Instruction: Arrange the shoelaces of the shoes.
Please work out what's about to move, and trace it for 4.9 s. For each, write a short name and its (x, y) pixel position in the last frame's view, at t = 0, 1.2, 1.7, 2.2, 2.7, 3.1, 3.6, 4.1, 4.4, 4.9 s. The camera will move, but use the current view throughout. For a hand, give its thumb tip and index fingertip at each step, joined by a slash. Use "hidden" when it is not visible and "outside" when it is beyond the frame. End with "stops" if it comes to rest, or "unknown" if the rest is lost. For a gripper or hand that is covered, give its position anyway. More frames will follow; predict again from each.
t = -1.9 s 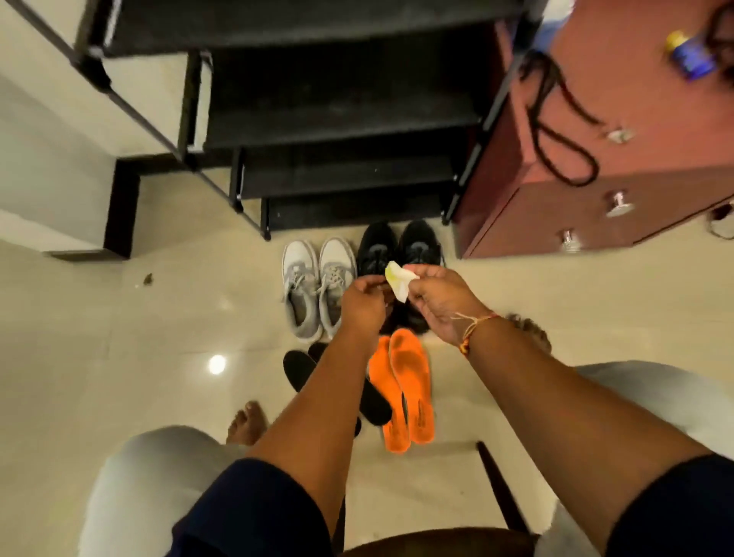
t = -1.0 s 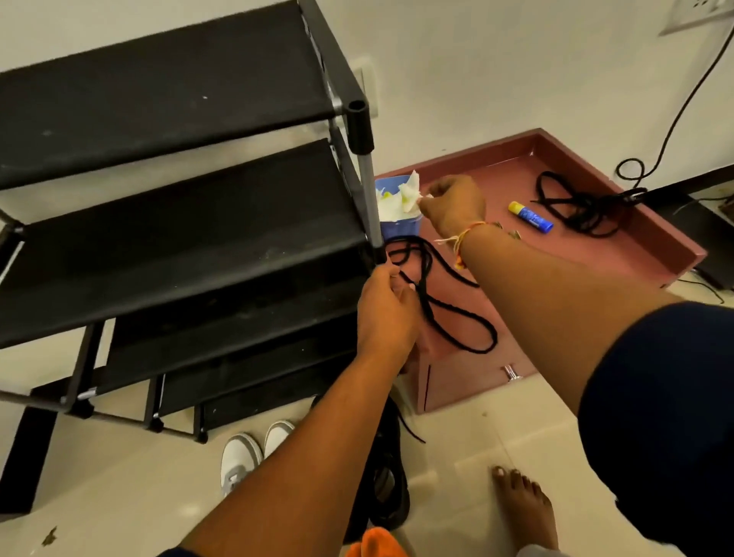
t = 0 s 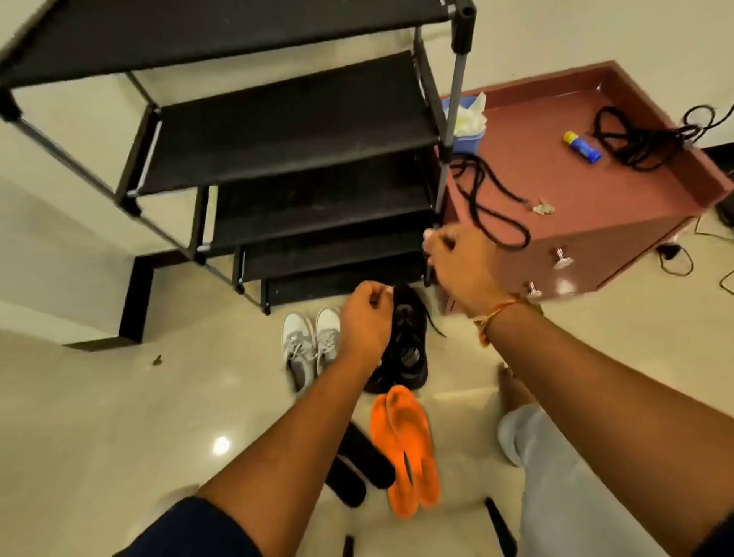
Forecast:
black lace-up sneaker: (411, 336) (411, 336) (402, 327) (401, 329) (336, 302) (340, 300) (345, 304) stops
left hand: (387, 287)/(390, 295) (379, 359)/(380, 360) (400, 344)/(393, 345) (390, 338)/(389, 345) (336, 333)/(329, 332) (306, 309)/(309, 310) (288, 296)/(278, 287) (333, 315)/(334, 297) (325, 313)/(324, 299) (333, 320)/(331, 307)
right hand: (428, 232)/(428, 255) (385, 361)/(393, 354) (402, 346)/(405, 344) (413, 346)/(421, 337) (360, 319)/(360, 305) (368, 310)/(360, 278) (370, 312)/(370, 288) (362, 315)/(355, 285) (358, 289)/(362, 295) (372, 263)/(359, 264)

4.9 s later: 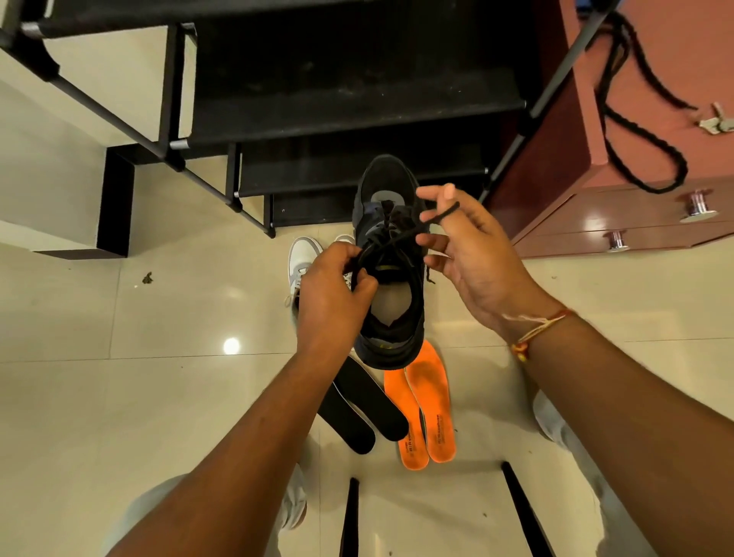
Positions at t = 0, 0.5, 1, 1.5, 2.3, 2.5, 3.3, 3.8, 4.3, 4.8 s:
black lace-up sneaker: (389, 260) (384, 260) (401, 242) (418, 236) (385, 232) (388, 233) (384, 232) (406, 249) (397, 246) (423, 281)
left hand: (365, 269)/(363, 250) (354, 269)/(350, 244) (382, 258)/(374, 259) (242, 237)/(243, 240) (363, 242)/(370, 227) (355, 235)/(360, 231) (370, 235)/(361, 254) (391, 248)/(385, 263) (368, 247)/(371, 249) (366, 240)/(371, 256)
right hand: (442, 192)/(417, 192) (431, 230)/(439, 197) (424, 253)/(415, 219) (448, 245)/(447, 203) (416, 253)/(415, 212) (418, 249)/(418, 215) (406, 253)/(407, 219) (424, 231)/(418, 232) (455, 203)/(449, 202) (459, 210)/(452, 207)

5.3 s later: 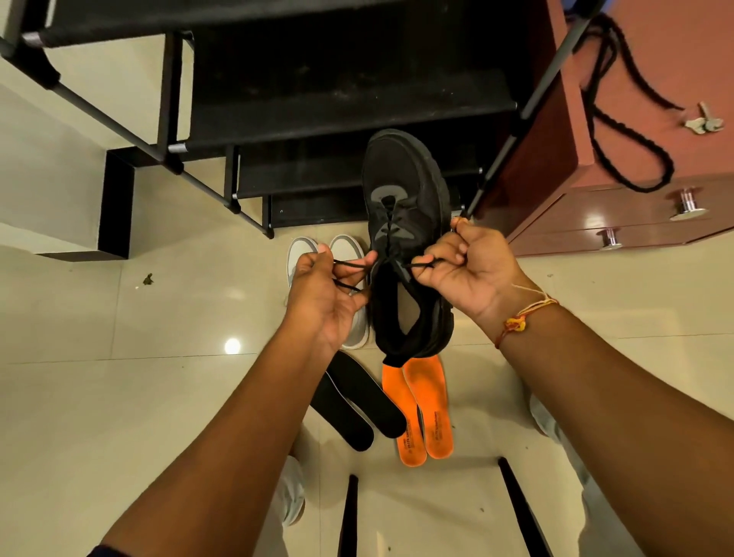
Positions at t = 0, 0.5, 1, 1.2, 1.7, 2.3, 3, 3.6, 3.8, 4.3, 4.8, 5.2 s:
black lace-up sneaker: (407, 246) (393, 253) (406, 330) (417, 302) (409, 303) (371, 241) (402, 239) (439, 282) (445, 294) (420, 236) (403, 231) (403, 228)
left hand: (328, 252)/(336, 253) (348, 230)/(356, 244) (392, 256)/(388, 252) (389, 257)/(361, 233) (361, 309)/(362, 299) (343, 283)/(333, 279) (376, 282)/(371, 241) (391, 300)/(404, 255) (389, 298)/(403, 258) (382, 278)/(378, 242) (371, 280)/(381, 245) (373, 279)/(386, 260)
right hand: (450, 225)/(460, 229) (430, 222)/(417, 214) (377, 267)/(373, 284) (389, 247)/(387, 273) (395, 222)/(389, 252) (386, 288)/(371, 286) (394, 291)/(378, 288) (418, 261)/(402, 258) (415, 259)/(415, 264) (401, 272)/(391, 273) (420, 236)/(407, 228) (402, 247)/(397, 218)

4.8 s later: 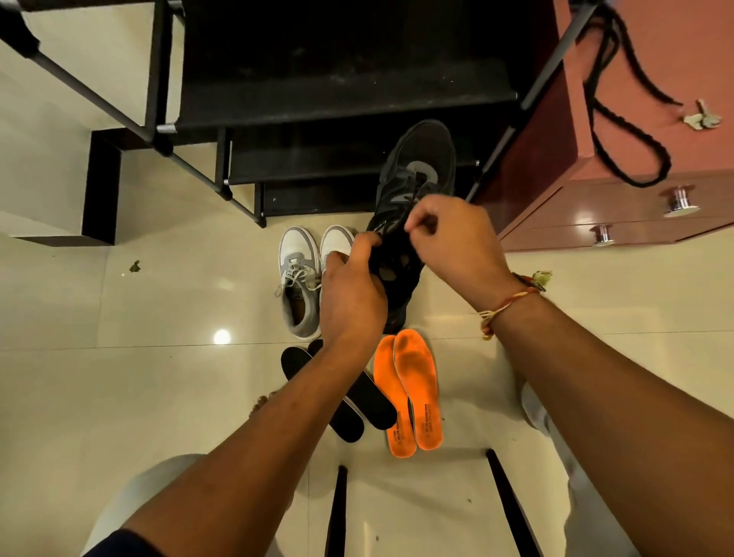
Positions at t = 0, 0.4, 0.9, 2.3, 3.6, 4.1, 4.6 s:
black lace-up sneaker: (404, 215) (408, 217) (395, 216) (417, 228) (429, 279) (441, 344) (441, 344)
black lace-up sneaker: (396, 318) (396, 318) (396, 318) (396, 318) (396, 318) (380, 265) (372, 267)
left hand: (366, 269)/(377, 234) (369, 269)/(381, 250) (366, 262)/(371, 245) (376, 273)/(374, 256) (395, 290)/(379, 280) (387, 293)/(375, 285) (376, 283)/(364, 276)
right hand: (417, 226)/(404, 217) (398, 237)/(394, 207) (384, 264)/(371, 263) (403, 262)/(434, 243) (459, 299)/(465, 294) (408, 307)/(420, 306) (395, 293)/(406, 298)

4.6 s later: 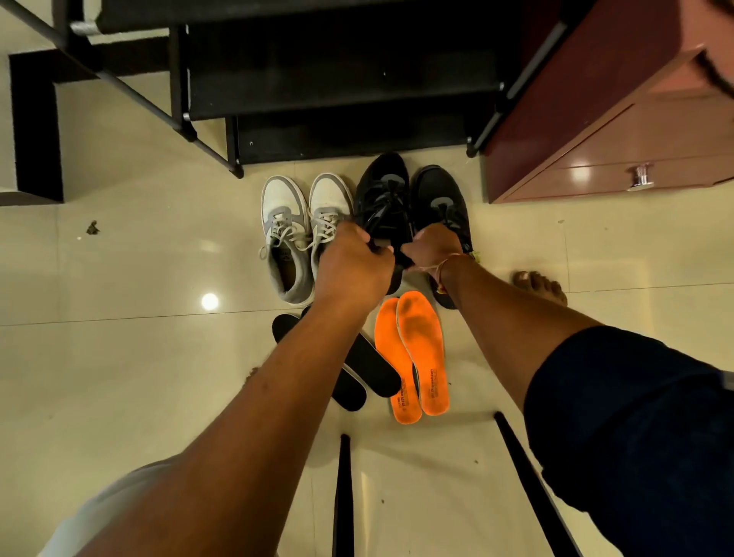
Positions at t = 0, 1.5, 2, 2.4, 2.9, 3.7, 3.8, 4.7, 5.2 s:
left hand: (385, 239)/(368, 231) (366, 166)/(365, 182) (286, 128)/(300, 147) (403, 198)/(377, 128) (347, 195)/(345, 123) (359, 193)/(351, 163) (372, 195)/(361, 168) (369, 174)/(375, 156) (374, 179)/(383, 170)
right hand: (401, 251)/(412, 256) (445, 182)/(448, 127) (448, 183)/(448, 130) (438, 191)/(442, 151) (431, 167)/(426, 167) (404, 212)/(436, 132) (430, 196)/(436, 139) (430, 197)/(420, 165) (435, 186)/(424, 165)

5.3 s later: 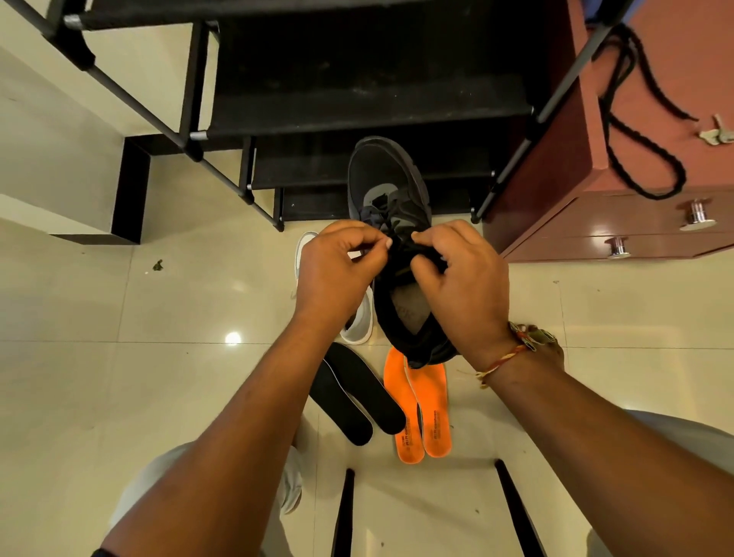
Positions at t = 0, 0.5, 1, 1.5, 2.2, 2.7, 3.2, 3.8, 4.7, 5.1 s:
black lace-up sneaker: (399, 248) (401, 249) (407, 248) (390, 242) (409, 250) (398, 254) (406, 269) (414, 282) (422, 254) (423, 252)
left hand: (383, 241)/(388, 236) (383, 250)/(392, 240) (400, 257)/(391, 227) (368, 253)/(370, 223) (398, 250)/(378, 244) (381, 229)/(376, 234) (348, 246)/(347, 245) (380, 213)/(406, 179) (407, 270)/(411, 256) (416, 283)/(425, 274)
right hand: (423, 249)/(415, 235) (415, 256)/(412, 242) (424, 245)/(427, 229) (417, 242)/(410, 241) (428, 245)/(424, 210) (429, 258)/(414, 228) (426, 260)/(417, 225) (425, 265)/(419, 237) (437, 242)/(435, 212) (437, 241)/(434, 211)

